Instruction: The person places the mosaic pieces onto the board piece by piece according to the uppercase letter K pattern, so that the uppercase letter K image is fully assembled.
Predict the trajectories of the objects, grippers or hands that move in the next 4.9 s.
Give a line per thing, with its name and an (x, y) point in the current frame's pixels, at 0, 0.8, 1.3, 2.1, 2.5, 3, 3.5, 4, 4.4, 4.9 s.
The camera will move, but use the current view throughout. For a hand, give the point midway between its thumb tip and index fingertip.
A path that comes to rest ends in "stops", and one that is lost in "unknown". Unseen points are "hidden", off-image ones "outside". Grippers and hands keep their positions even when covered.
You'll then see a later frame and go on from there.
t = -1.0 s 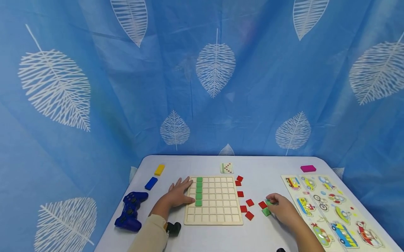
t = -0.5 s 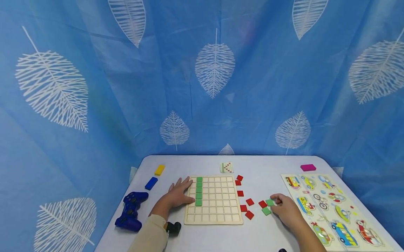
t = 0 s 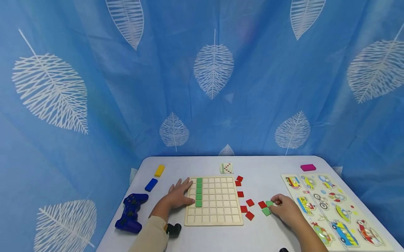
green square tile: (270, 204) (269, 201) (241, 199) (205, 207) (198, 209) stops
right hand: (272, 206) (271, 205) (243, 202) (206, 210) (200, 212) (199, 214) (198, 210) (198, 210) (204, 206) (231, 200)

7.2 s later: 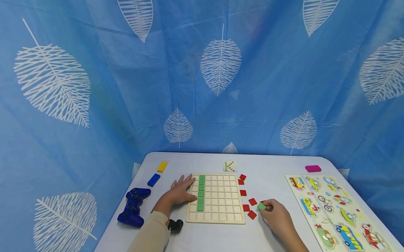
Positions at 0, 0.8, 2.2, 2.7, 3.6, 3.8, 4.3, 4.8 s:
green square tile: (261, 206) (230, 204) (199, 214) stops
right hand: (263, 210) (231, 208) (201, 218) (199, 219) (201, 215) (213, 204) (244, 193) (216, 207)

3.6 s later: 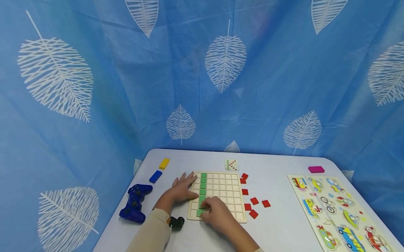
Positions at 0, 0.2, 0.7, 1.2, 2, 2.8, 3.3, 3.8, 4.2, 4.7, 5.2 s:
red square tile: (245, 176) (245, 176) (245, 176) (245, 176) (245, 176) (245, 176) (245, 176) (245, 175) (246, 176) (225, 179) (212, 188)
right hand: (203, 213) (215, 202) (246, 192) (218, 206) (198, 224) (244, 179) (249, 180) (249, 179) (249, 179) (229, 181) (215, 190)

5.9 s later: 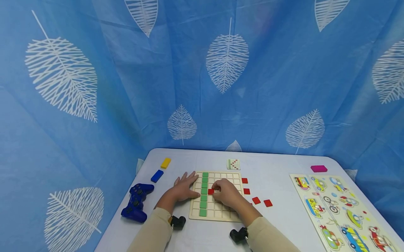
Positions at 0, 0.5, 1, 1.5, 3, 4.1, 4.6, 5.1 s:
red square tile: (245, 181) (245, 181) (245, 181) (245, 181) (237, 179) (217, 187) stops
right hand: (214, 194) (213, 193) (232, 180) (248, 179) (238, 180) (218, 189) (218, 188) (223, 184)

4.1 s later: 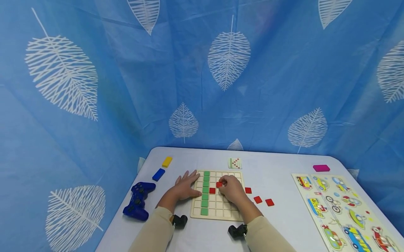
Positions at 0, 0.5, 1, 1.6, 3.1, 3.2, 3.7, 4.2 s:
red square tile: (248, 190) (248, 190) (248, 190) (248, 190) (250, 186) (250, 184) (233, 179) (226, 179)
right hand: (220, 186) (221, 186) (225, 182) (247, 184) (251, 189) (251, 187) (234, 181) (227, 180)

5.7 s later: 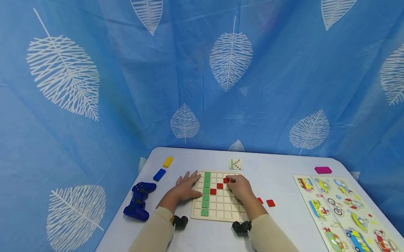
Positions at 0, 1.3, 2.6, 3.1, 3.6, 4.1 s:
red square tile: (260, 201) (260, 201) (257, 192) (244, 179) (231, 173) (233, 174)
right hand: (229, 181) (261, 202) (259, 195) (244, 181) (233, 175) (235, 177)

